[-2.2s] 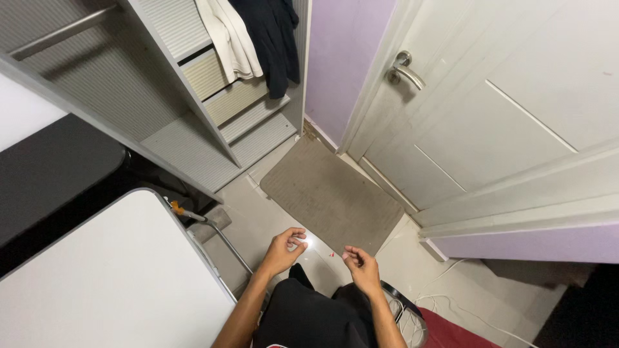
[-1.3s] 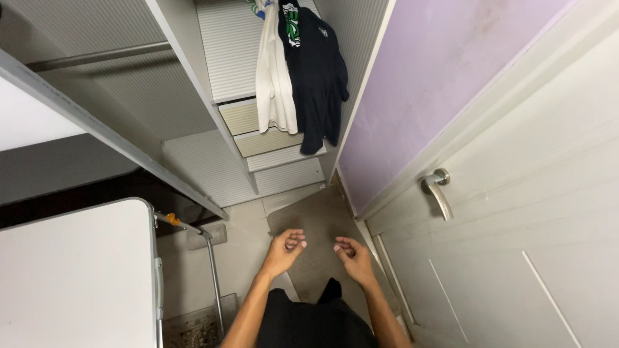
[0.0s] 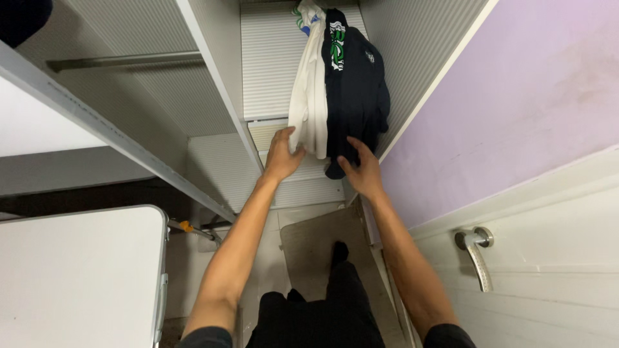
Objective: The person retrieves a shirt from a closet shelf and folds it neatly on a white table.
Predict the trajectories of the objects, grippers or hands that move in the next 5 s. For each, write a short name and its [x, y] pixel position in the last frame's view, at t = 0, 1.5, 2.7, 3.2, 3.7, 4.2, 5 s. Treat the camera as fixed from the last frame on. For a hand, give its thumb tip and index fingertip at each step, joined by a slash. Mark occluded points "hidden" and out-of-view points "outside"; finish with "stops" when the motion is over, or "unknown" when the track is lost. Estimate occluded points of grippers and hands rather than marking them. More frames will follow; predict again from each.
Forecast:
white T-shirt with blue sleeves and green trim: [309, 87] [298, 96] [287, 138] [291, 151] [297, 218] [266, 207] [252, 264]
left hand: [305, 147]/[293, 126] [300, 125]/[294, 105] [281, 134]/[280, 134] [266, 150]/[276, 148] [289, 220]/[290, 199] [247, 219]/[253, 205] [214, 301]/[204, 313]
right hand: [340, 159]/[350, 138] [331, 79]/[338, 59] [313, 98]/[321, 89] [335, 146]/[335, 135] [312, 214]/[307, 192] [284, 202]/[280, 189] [265, 223]/[246, 210]

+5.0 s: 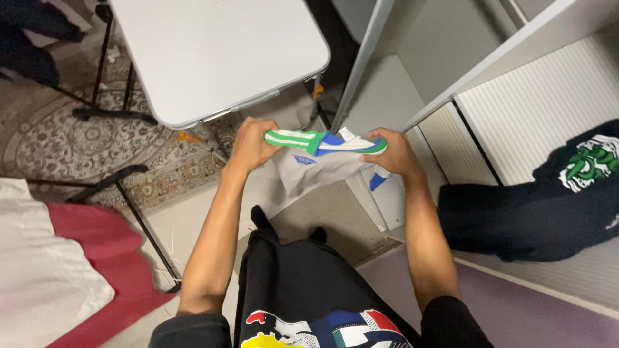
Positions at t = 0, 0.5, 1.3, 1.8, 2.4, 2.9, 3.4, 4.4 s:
white T-shirt with blue sleeves and green trim: [322, 162] [278, 175] [184, 198] [170, 168] [156, 132] [154, 109] [168, 76] [189, 71]
left hand: [285, 141]/[274, 138] [218, 198]/[211, 191] [67, 193]/[57, 196] [27, 158]/[12, 169] outside [13, 10]/[17, 14] outside outside
right hand: [363, 159]/[370, 136] [307, 166]/[308, 147] [211, 169]/[216, 165] [173, 126]/[189, 129] [169, 96]/[179, 101] [162, 71]/[168, 78] [183, 42]/[188, 50] [243, 19]/[251, 31]

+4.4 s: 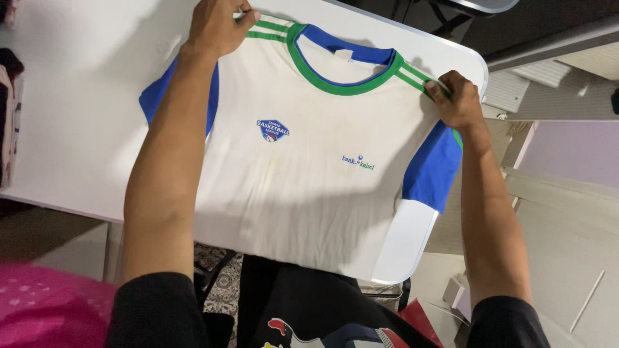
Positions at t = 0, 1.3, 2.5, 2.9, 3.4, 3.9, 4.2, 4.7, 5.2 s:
white T-shirt with blue sleeves and green trim: [305, 159] [339, 175] [330, 175] [330, 175] [330, 175] [330, 175] [330, 175] [322, 193] [328, 231]
left hand: [257, 16]/[245, 17] [207, 100]/[187, 78] [292, 123]/[265, 85] [318, 189]/[316, 164] [248, 238]/[238, 217] [213, 272]/[201, 259] [201, 268]/[198, 256] [211, 288]/[209, 283] [198, 318]/[196, 312]
right hand: [429, 84]/[440, 89] [420, 185]/[437, 179] [436, 158]/[463, 138] [340, 204]/[356, 181] [373, 253]/[396, 245] [362, 299]/[379, 286] [389, 311]/[407, 309] [371, 324]/[370, 322] [398, 347]/[397, 342]

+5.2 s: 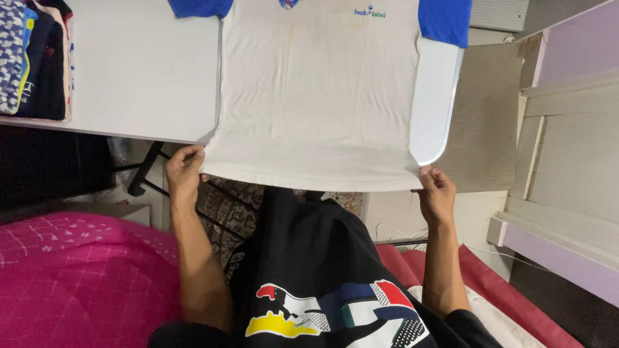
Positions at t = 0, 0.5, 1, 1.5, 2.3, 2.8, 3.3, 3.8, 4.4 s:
white T-shirt with blue sleeves and green trim: [319, 58] [322, 41] [321, 34] [321, 34] [326, 36] [335, 31] [335, 27] [323, 28] [322, 28]
left hand: [202, 152]/[199, 148] [208, 76]/[211, 84] [254, 91]/[246, 64] [265, 99]/[257, 72] [412, 94]/[421, 84] [420, 76]/[417, 74] [412, 66]/[414, 54] [231, 69]/[226, 54] [219, 57]/[216, 54]
right hand: [423, 171]/[421, 170] [424, 98]/[422, 101] [364, 98]/[377, 80] [378, 99]/[392, 75] [415, 143]/[421, 131] [402, 148]/[403, 137] [417, 135]/[419, 131] [417, 76]/[426, 70] [425, 74]/[425, 77]

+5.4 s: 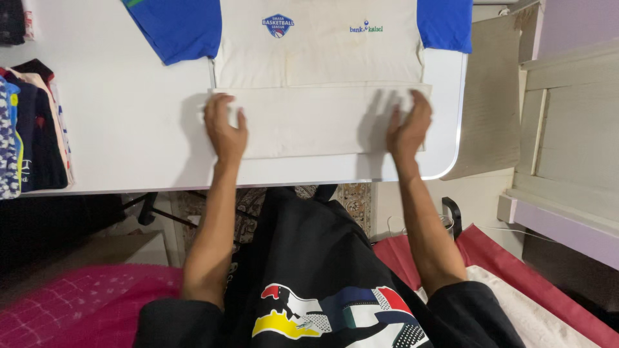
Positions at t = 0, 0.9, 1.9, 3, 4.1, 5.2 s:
white T-shirt with blue sleeves and green trim: [321, 60] [321, 60] [323, 60] [320, 58] [321, 75] [314, 62]
left hand: [240, 109]/[234, 99] [329, 135]/[319, 107] [399, 139]/[405, 114] [227, 100]/[205, 83] [241, 217]/[240, 206] [180, 64]/[160, 39]
right hand: [400, 102]/[413, 90] [331, 137]/[336, 108] [431, 138]/[433, 143] [422, 100]/[442, 79] [421, 213]/[418, 205] [377, 140]/[383, 131]

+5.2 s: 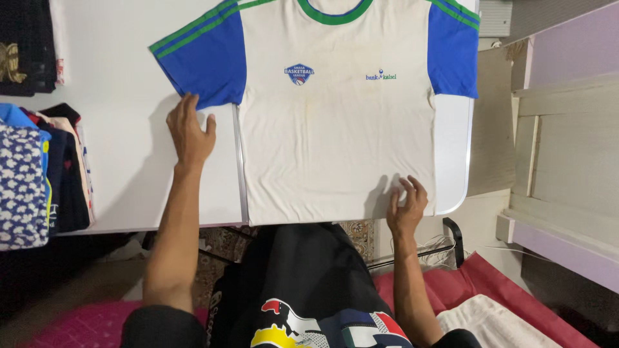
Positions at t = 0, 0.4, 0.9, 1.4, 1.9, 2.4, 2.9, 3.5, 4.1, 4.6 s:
white T-shirt with blue sleeves and green trim: [337, 114] [342, 108] [340, 106] [368, 127] [382, 150] [395, 158] [402, 183] [376, 251] [371, 247] [366, 169]
left hand: [211, 118]/[195, 96] [205, 28]/[188, 1] [228, 52]/[224, 42] [353, 197]/[354, 186] [410, 119]/[421, 110] [454, 58]/[465, 50] [392, 154]/[391, 151] [311, 280]/[309, 270] [274, 301]/[272, 289] [268, 117]/[259, 113]
right hand: [398, 188]/[403, 179] [366, 191]/[371, 183] [336, 143]/[346, 130] [364, 149]/[363, 144] [409, 218]/[410, 207] [431, 235]/[430, 225] [493, 230]/[489, 225] [487, 266]/[483, 259] [524, 244]/[520, 239] [496, 106]/[492, 112]

